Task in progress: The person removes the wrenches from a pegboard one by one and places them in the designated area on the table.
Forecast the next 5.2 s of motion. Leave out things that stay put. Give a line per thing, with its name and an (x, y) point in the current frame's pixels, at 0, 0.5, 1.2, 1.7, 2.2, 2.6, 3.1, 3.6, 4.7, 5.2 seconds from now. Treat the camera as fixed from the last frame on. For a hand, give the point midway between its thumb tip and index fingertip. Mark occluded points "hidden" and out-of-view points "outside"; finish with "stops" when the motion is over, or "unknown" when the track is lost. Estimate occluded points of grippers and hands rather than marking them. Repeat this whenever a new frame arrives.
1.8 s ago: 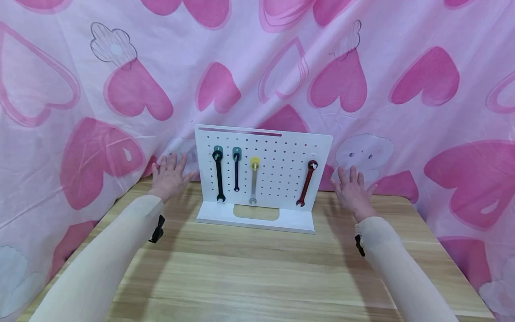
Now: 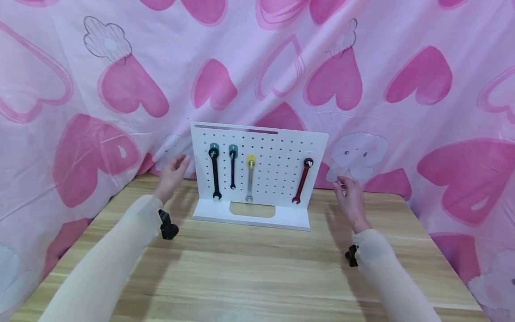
left hand: (184, 155) (191, 155) (195, 153) stops
right hand: (339, 181) (327, 182) (314, 184) (310, 184) (307, 185) (306, 185) (305, 186) stops

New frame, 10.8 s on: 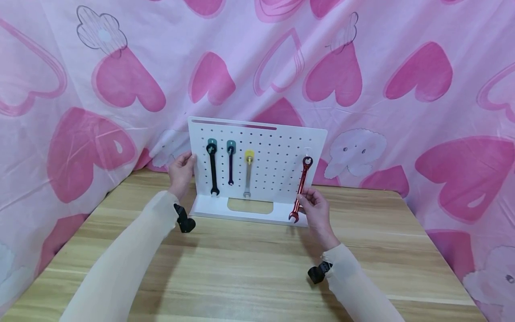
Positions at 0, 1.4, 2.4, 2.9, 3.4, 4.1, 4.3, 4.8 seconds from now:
red combination wrench: (301, 189) (306, 189) (329, 195) (333, 198) (335, 203) (332, 209) (330, 211) (328, 215)
right hand: (301, 194) (306, 194) (329, 200) (334, 202) (336, 206) (334, 212) (333, 214) (331, 216)

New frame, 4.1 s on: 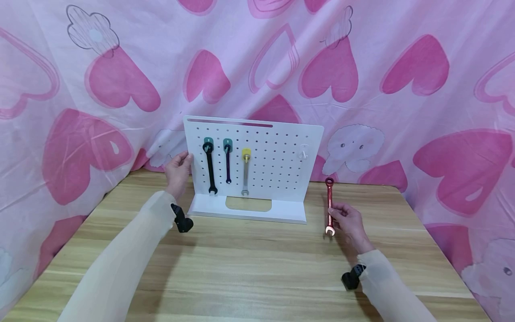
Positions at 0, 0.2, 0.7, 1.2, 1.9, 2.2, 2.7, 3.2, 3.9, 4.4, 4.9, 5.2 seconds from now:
red combination wrench: (330, 206) (328, 208) (327, 212) stops
right hand: (332, 209) (331, 211) (330, 213) (328, 214) (328, 214) (328, 214) (328, 215) (326, 215) stops

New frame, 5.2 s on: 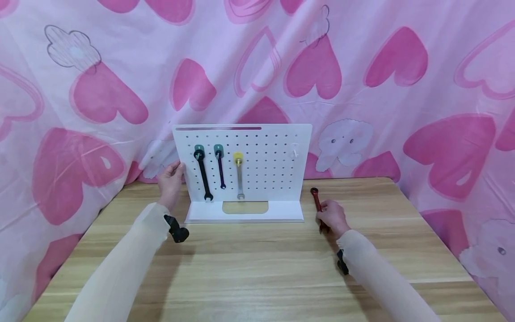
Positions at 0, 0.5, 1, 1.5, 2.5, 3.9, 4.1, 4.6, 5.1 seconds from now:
right hand: (320, 214) (321, 214) (323, 214) (322, 216) (321, 216) (289, 185) (278, 184) (261, 184) (248, 183)

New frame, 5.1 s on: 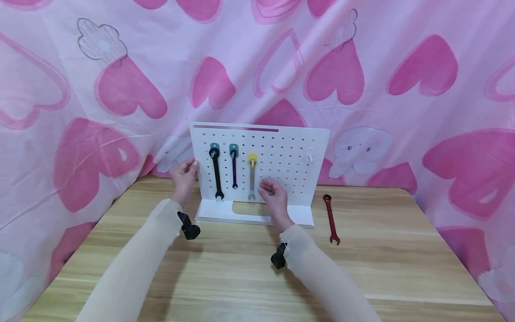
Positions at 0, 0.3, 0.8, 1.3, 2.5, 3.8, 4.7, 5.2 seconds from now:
silver combination wrench: (252, 181) (252, 181) (252, 181) (249, 181) (250, 184) (251, 190) stops
right hand: (260, 185) (256, 183) (253, 184) (249, 184) (248, 187) (250, 194) stops

